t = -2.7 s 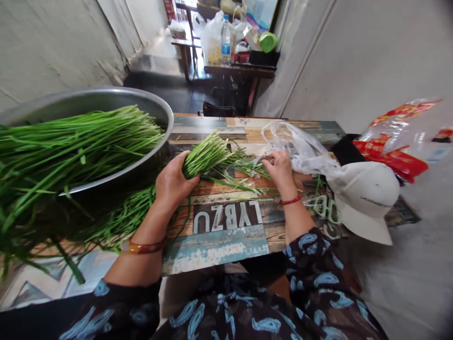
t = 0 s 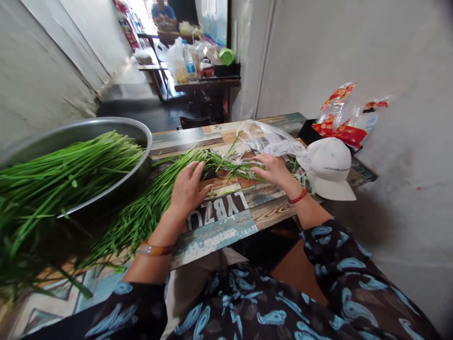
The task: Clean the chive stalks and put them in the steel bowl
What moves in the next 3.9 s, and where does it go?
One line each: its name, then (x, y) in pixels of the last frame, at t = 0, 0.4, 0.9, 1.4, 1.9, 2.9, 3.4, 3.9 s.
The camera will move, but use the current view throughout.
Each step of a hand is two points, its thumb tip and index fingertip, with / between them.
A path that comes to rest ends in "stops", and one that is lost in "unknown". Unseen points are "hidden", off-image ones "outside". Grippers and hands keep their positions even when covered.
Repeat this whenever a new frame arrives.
large bunch of green chives: (168, 185) (160, 198) (167, 183) (186, 170) (192, 178) (188, 170) stops
loose chive trimmings: (244, 169) (246, 173) (263, 170) stops
left hand: (210, 185)/(205, 163) (235, 186)/(234, 166) (179, 189)/(165, 172) (186, 181)/(191, 163) (199, 201)/(197, 186) (193, 205)/(191, 191) (187, 227)/(182, 216) (186, 225)/(184, 218)
right hand: (251, 170)/(251, 161) (252, 180)/(250, 168) (219, 180)/(215, 174) (237, 149)/(233, 147) (227, 154)/(225, 145) (232, 155)/(227, 155) (230, 166)/(229, 165) (233, 156)/(231, 161)

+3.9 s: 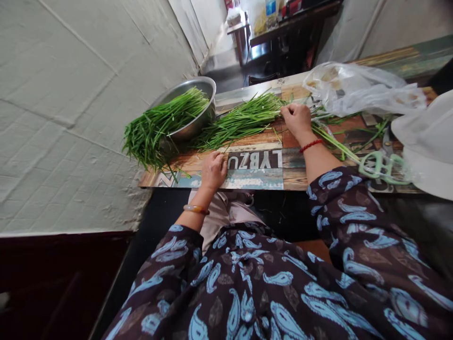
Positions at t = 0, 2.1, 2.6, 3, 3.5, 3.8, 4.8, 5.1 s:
small handful of chive stalks: hidden hidden (220, 149) (241, 136) (222, 125) (225, 131) (175, 110) (227, 136)
left hand: (225, 161)/(225, 157) (219, 166)/(220, 161) (223, 154)/(224, 146) (248, 136)/(249, 142) (225, 121)/(229, 132) (228, 127)/(232, 136) (187, 109)/(190, 117) (230, 134)/(234, 136)

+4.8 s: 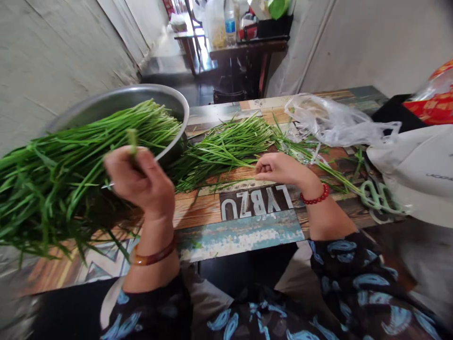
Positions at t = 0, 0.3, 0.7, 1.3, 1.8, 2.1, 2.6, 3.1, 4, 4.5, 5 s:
small handful of chive stalks: (134, 151) (223, 177) (224, 178) (222, 179) (232, 178) (222, 168) (200, 165) (193, 164) (218, 174) (221, 179) (228, 181)
left hand: (160, 148)/(163, 159) (228, 175)/(233, 176) (236, 178)/(233, 188) (240, 181)/(239, 188) (240, 182)/(240, 192) (228, 170)/(228, 177) (218, 165)/(215, 169) (210, 160)/(211, 164) (229, 175)/(231, 183) (227, 175)/(230, 177) (231, 181)/(233, 185)
right hand: (257, 176)/(260, 176) (249, 172)/(247, 175) (246, 161)/(244, 164) (235, 173)/(237, 177) (234, 176)/(237, 179) (261, 144)/(258, 153) (252, 157)/(250, 160) (251, 162)/(249, 163) (243, 175)/(244, 179) (252, 160)/(252, 162) (235, 177)/(237, 174)

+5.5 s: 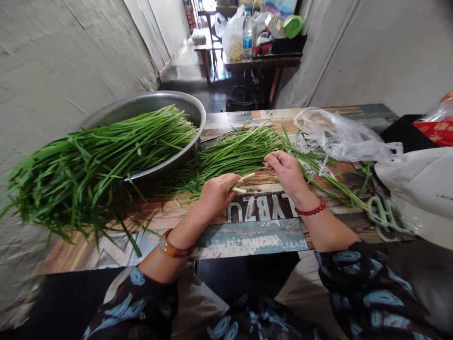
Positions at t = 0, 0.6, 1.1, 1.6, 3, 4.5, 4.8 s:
small handful of chive stalks: (238, 184) (242, 187) (228, 174) (230, 174) (239, 186) (236, 180) (241, 186)
left hand: (240, 184)/(241, 185) (234, 188)/(241, 189) (237, 174)/(234, 181) (237, 176)/(242, 177) (239, 187)/(239, 192) (237, 182)/(234, 189) (234, 191)/(241, 190)
right hand: (263, 158)/(261, 163) (260, 162)/(260, 168) (267, 166)/(266, 168) (253, 173)/(249, 174) (243, 179)/(244, 183) (282, 150)/(277, 150) (282, 152)/(275, 153)

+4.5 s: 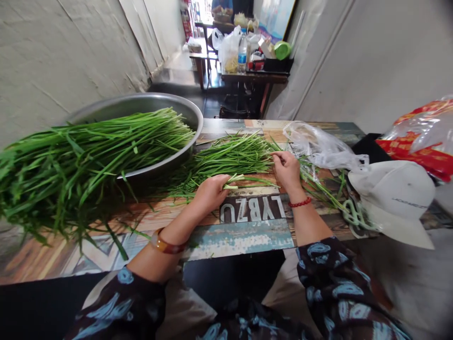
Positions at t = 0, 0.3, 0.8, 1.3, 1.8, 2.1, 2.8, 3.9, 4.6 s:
small handful of chive stalks: (230, 182) (234, 188) (235, 187) (245, 196) (244, 189) (234, 167) (232, 169) (234, 172) (229, 167)
left hand: (231, 184)/(227, 191) (228, 193)/(234, 193) (227, 191)/(235, 187) (243, 197)/(248, 194) (246, 192)/(244, 196) (245, 171)/(241, 179) (245, 171)/(240, 179) (244, 175)/(239, 181) (239, 168)/(239, 177)
right hand: (273, 156)/(268, 156) (272, 158)/(266, 158) (273, 182)/(273, 185) (252, 196)/(248, 196) (254, 185)/(252, 189) (263, 154)/(258, 163) (243, 171)/(243, 174) (248, 166)/(249, 172) (253, 164)/(252, 174)

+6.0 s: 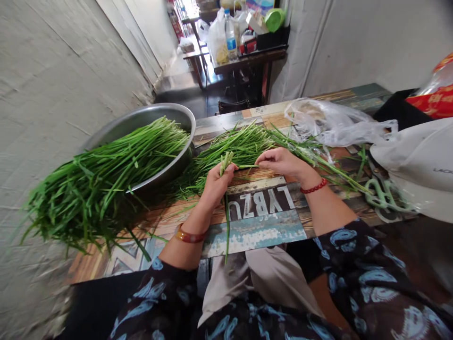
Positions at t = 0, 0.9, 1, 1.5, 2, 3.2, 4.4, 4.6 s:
small handful of chive stalks: (224, 165) (233, 170) (233, 170) (234, 169) (232, 169) (226, 166) (206, 161) (207, 161)
left hand: (234, 165)/(237, 170) (243, 173)/(242, 172) (242, 173)/(240, 177) (243, 173)/(237, 180) (242, 171)/(234, 180) (236, 167)/(239, 167) (215, 156)/(213, 164) (214, 157)/(215, 163)
right hand: (258, 165)/(256, 167) (252, 172)/(251, 172) (252, 167)/(252, 168) (245, 171)/(242, 164) (262, 148)/(263, 153) (248, 163)/(246, 164) (235, 206)/(228, 205) (227, 211)/(219, 213)

